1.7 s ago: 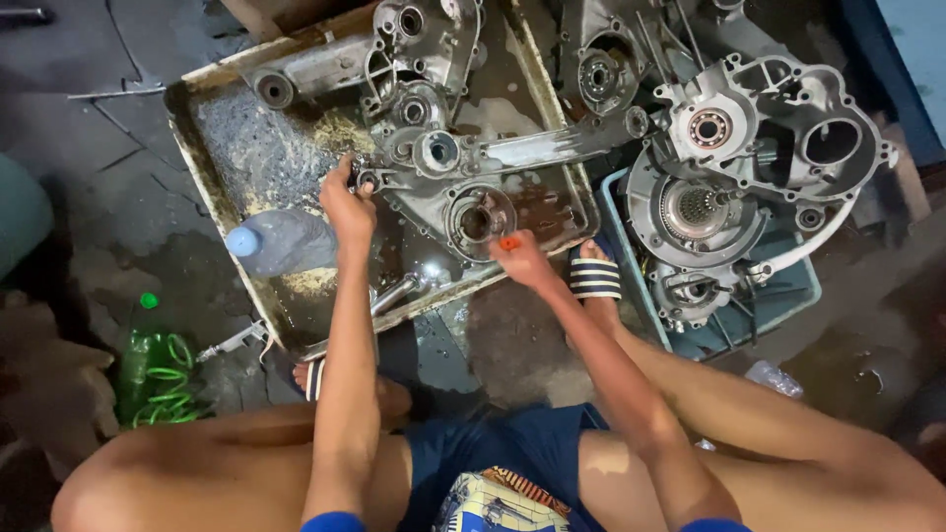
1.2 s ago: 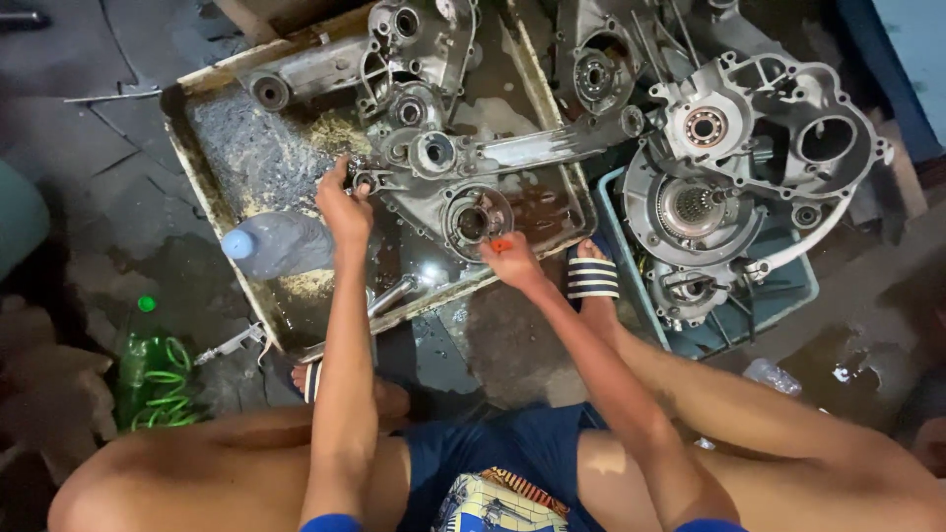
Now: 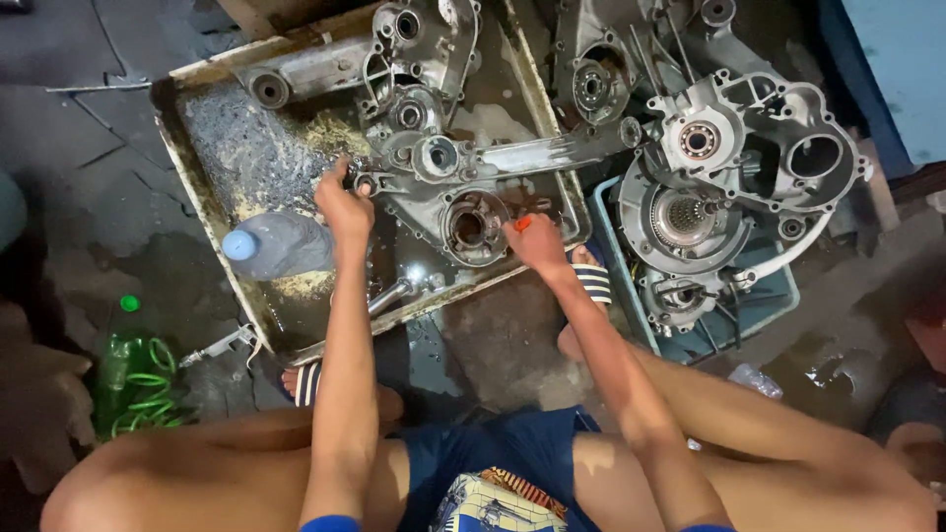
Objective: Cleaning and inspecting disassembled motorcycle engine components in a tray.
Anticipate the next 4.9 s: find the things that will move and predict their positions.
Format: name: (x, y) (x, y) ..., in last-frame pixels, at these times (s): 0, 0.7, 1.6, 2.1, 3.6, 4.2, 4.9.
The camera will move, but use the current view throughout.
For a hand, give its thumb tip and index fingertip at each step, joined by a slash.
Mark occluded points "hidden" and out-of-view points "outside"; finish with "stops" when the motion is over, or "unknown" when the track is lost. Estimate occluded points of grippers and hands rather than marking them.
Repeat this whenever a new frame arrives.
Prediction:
orange-handled cleaning brush: (516, 223) (552, 234) (511, 230) (518, 207) (514, 227) (499, 235) (564, 241)
right hand: (509, 222)/(520, 240) (546, 228)/(534, 241) (499, 224)/(513, 245) (504, 205)/(519, 225) (500, 233)/(517, 251) (496, 241)/(510, 253) (560, 229)/(559, 253)

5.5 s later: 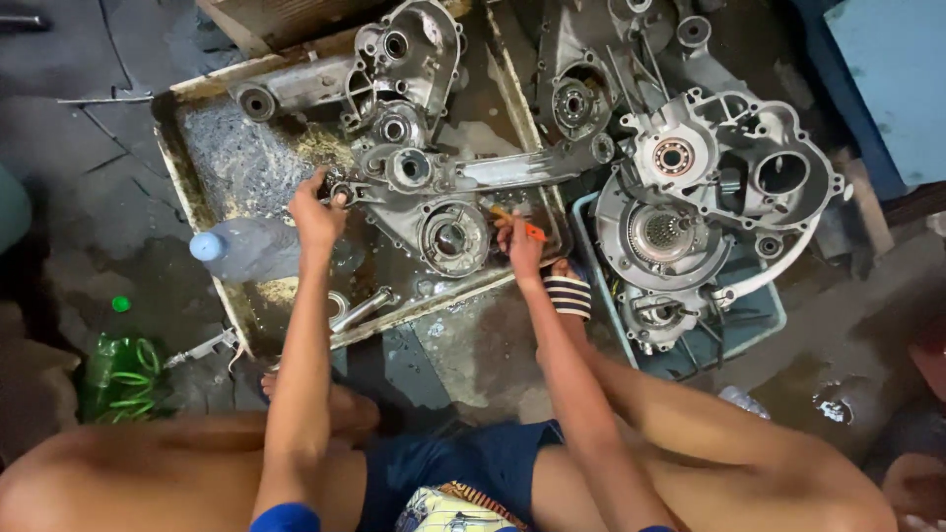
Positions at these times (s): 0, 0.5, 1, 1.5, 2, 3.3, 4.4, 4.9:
orange-handled cleaning brush: (519, 223) (557, 235) (502, 225) (465, 234) (465, 219) (459, 188) (489, 182) (555, 221)
right hand: (513, 213)/(496, 227) (550, 230)/(554, 244) (496, 214)/(484, 227) (456, 221)/(451, 242) (460, 204)/(447, 222) (451, 173)/(460, 210) (487, 172)/(472, 195) (555, 214)/(556, 235)

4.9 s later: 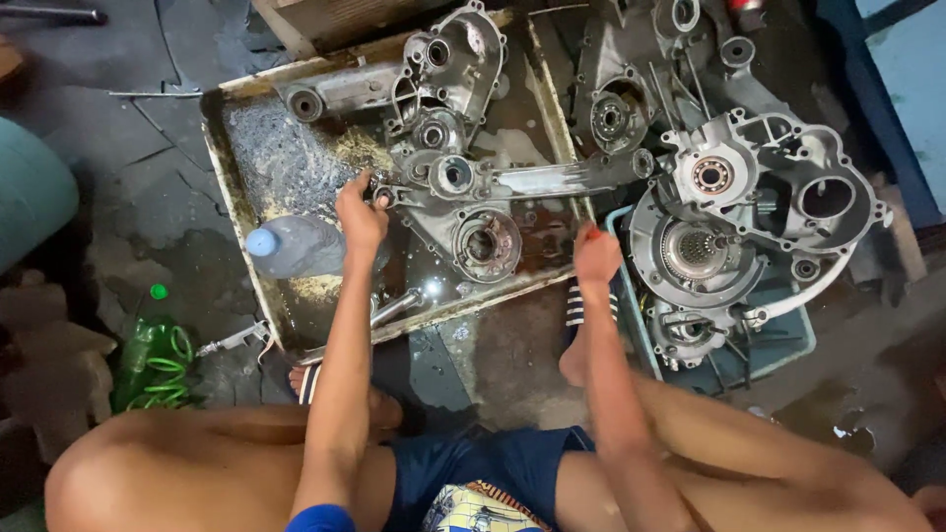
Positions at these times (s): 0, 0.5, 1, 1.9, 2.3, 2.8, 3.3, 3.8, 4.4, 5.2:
orange-handled cleaning brush: (590, 232) (538, 246) (492, 250) (494, 232) (502, 234) (496, 245) (495, 263) (496, 269) (499, 262) (496, 250)
right hand: (591, 225)/(590, 247) (537, 234)/(527, 251) (476, 248)/(490, 271) (481, 227)/(481, 248) (485, 238)/(485, 245) (478, 250)/(480, 259) (475, 265)/(478, 268) (478, 272)/(480, 273) (478, 263)/(475, 264) (480, 239)/(473, 251)

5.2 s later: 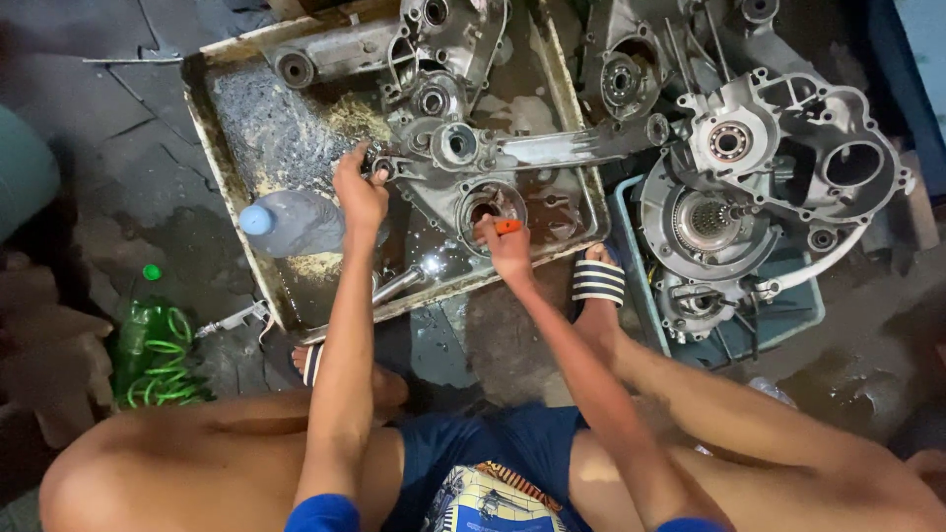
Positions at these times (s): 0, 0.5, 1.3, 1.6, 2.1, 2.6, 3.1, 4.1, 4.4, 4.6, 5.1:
orange-handled cleaning brush: (498, 226) (509, 232) (497, 231) (495, 232) (506, 233) (504, 228) (518, 221) (592, 219) (576, 220) (542, 221) (525, 207)
right hand: (481, 215)/(474, 227) (490, 238)/(506, 248) (484, 227)/(489, 251) (475, 232)/(484, 244) (482, 240)/(502, 257) (485, 233)/(498, 251) (497, 229)/(517, 243) (586, 215)/(592, 235) (562, 207)/(568, 225) (528, 199)/(536, 228) (511, 197)/(527, 224)

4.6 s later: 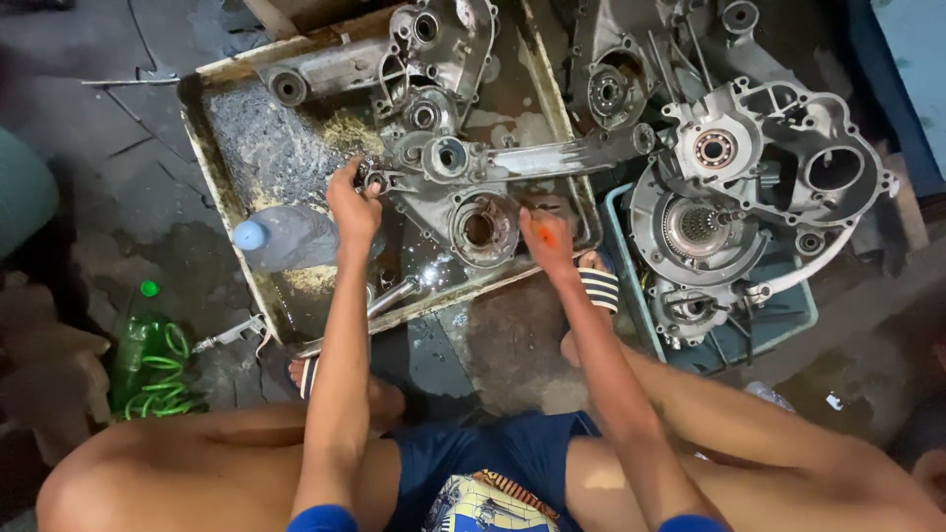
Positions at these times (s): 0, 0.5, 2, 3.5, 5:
orange-handled cleaning brush: (538, 229) (520, 216) (518, 205) (519, 225) (515, 197)
right hand: (523, 209)/(532, 236) (506, 207)/(523, 233) (506, 208)/(521, 225) (505, 221)/(517, 241) (492, 203)/(511, 219)

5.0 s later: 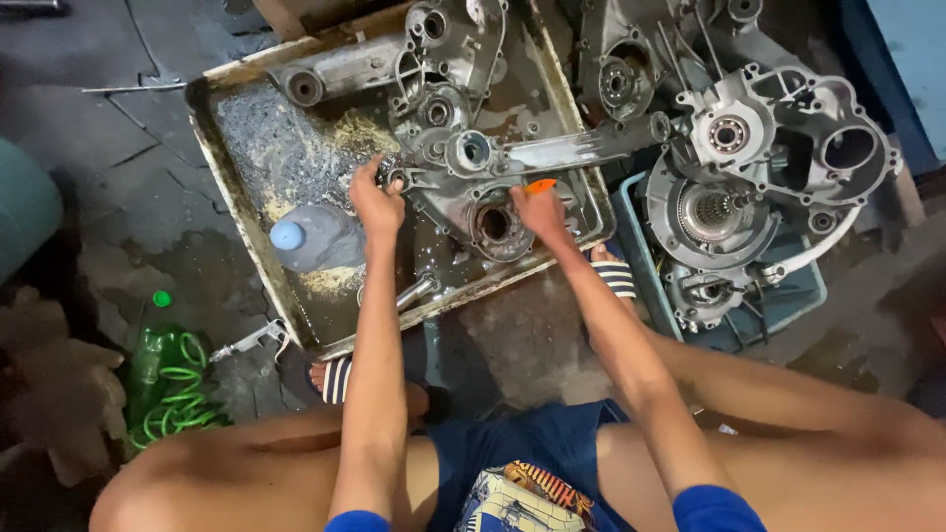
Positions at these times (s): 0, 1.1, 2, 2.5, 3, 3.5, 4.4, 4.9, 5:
orange-handled cleaning brush: (531, 189) (510, 205) (519, 207) (517, 220) (605, 212) (565, 225) (526, 215) (519, 209) (525, 207)
right hand: (508, 197)/(526, 212) (492, 216)/(497, 241) (498, 217)/(509, 235) (498, 228)/(517, 243) (597, 203)/(602, 227) (543, 224)/(542, 228) (502, 231)/(518, 241) (504, 222)/(526, 231) (501, 229)/(516, 236)

